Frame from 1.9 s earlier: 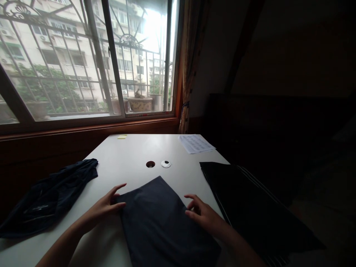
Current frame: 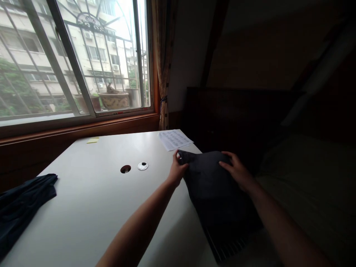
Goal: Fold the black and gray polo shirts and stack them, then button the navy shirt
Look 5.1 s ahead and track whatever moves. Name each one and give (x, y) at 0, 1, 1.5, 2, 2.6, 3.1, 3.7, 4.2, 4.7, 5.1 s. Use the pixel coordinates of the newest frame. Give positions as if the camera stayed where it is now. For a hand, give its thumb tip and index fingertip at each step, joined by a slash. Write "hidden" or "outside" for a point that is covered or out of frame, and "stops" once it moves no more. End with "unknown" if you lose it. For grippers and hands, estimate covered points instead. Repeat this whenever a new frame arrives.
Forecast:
folded gray polo shirt: (214, 188) (223, 193) (223, 194) (216, 195) stops
left hand: (191, 164)/(178, 150) (214, 218)/(213, 202) (202, 194)/(201, 190) (181, 161)/(178, 161) (181, 160)/(182, 156) (203, 184)/(197, 169) (216, 202)/(214, 186) (210, 231)/(212, 204) (163, 241)/(173, 216) (70, 205)/(71, 192)
right hand: (220, 160)/(222, 153) (236, 188)/(235, 176) (232, 178)/(231, 172) (210, 162)/(210, 160) (210, 159)/(208, 156) (211, 180)/(213, 171) (231, 196)/(232, 184) (238, 222)/(237, 198) (200, 203)/(202, 182) (195, 206)/(197, 186)

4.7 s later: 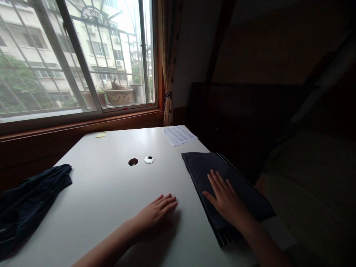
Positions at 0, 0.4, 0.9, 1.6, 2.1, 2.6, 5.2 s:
navy short-sleeved button shirt: (27, 206) (27, 206) (11, 215) (122, 202) (132, 202) (130, 218) (81, 243)
left hand: (171, 225)/(180, 204) (86, 192)/(86, 181) (46, 205)/(47, 196) (116, 229)/(130, 220) (103, 215)/(113, 205) (88, 198)/(89, 191) (19, 199)/(29, 188)
right hand: (205, 194)/(207, 175) (200, 197)/(202, 179) (201, 198)/(202, 180) (183, 198)/(181, 183) (164, 196)/(163, 201) (154, 252)/(145, 248) (126, 208)/(130, 210)

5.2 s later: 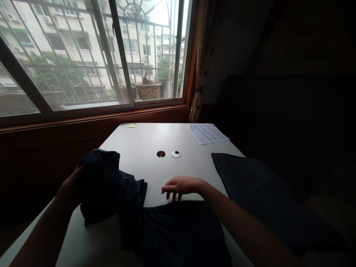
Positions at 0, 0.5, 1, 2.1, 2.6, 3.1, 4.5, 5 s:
navy short-sleeved button shirt: (131, 211) (130, 208) (149, 169) (168, 165) (168, 175) (164, 190) (160, 190) (165, 203)
left hand: (88, 167)/(92, 160) (95, 160)/(99, 156) unknown
right hand: (162, 193)/(163, 195) (145, 188)/(147, 185) (206, 135)/(209, 134) (181, 188)/(171, 188) unknown

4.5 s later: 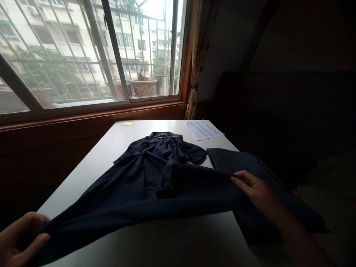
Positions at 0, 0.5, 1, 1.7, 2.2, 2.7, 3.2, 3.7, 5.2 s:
navy short-sleeved button shirt: (157, 185) (162, 197) (166, 195) (165, 194) (165, 194) (150, 191) (152, 187) (146, 181) (155, 197)
right hand: (231, 179)/(231, 179) (220, 200)/(218, 199) (173, 220)/(169, 193) (172, 223)/(161, 217) (191, 160)/(190, 156) (201, 165)/(197, 164) (174, 151)/(175, 145) (153, 142)/(150, 136) (219, 217)/(217, 212)

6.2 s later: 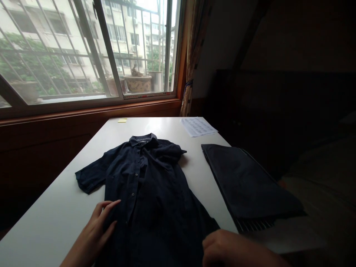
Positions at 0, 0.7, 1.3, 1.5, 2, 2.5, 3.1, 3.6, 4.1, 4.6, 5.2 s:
navy short-sleeved button shirt: (151, 197) (148, 194) (151, 188) (151, 187) (148, 189) (149, 190) (149, 192) (150, 204) (149, 205) (150, 207) (150, 203)
left hand: (115, 219)/(120, 202) (114, 210)/(122, 196) (145, 218)/(156, 200) (142, 214)/(151, 193) (138, 218)/(142, 194) (131, 225)/(139, 211) (105, 236)/(109, 213) unknown
right hand: outside (181, 152)/(181, 150) (196, 142)/(195, 140) (190, 141)/(190, 137) (188, 203)/(184, 189) (202, 208)/(199, 205) (201, 216)/(192, 208) outside (181, 191)/(178, 191) (155, 162)/(153, 163) (155, 166)/(153, 164)

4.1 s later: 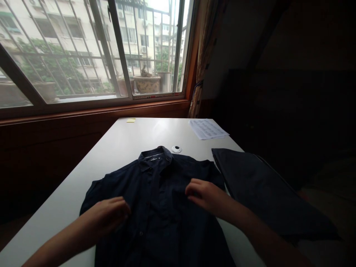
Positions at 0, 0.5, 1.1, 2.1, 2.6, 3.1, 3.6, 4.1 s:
navy short-sleeved button shirt: (157, 211) (157, 211) (157, 207) (158, 203) (158, 203) stops
right hand: (191, 198)/(187, 198) (163, 165)/(160, 166) (162, 168)/(161, 167) (163, 171)/(160, 169) (165, 170)/(162, 170) (163, 171)/(161, 170) (162, 170)/(161, 166) (161, 168)/(161, 170)

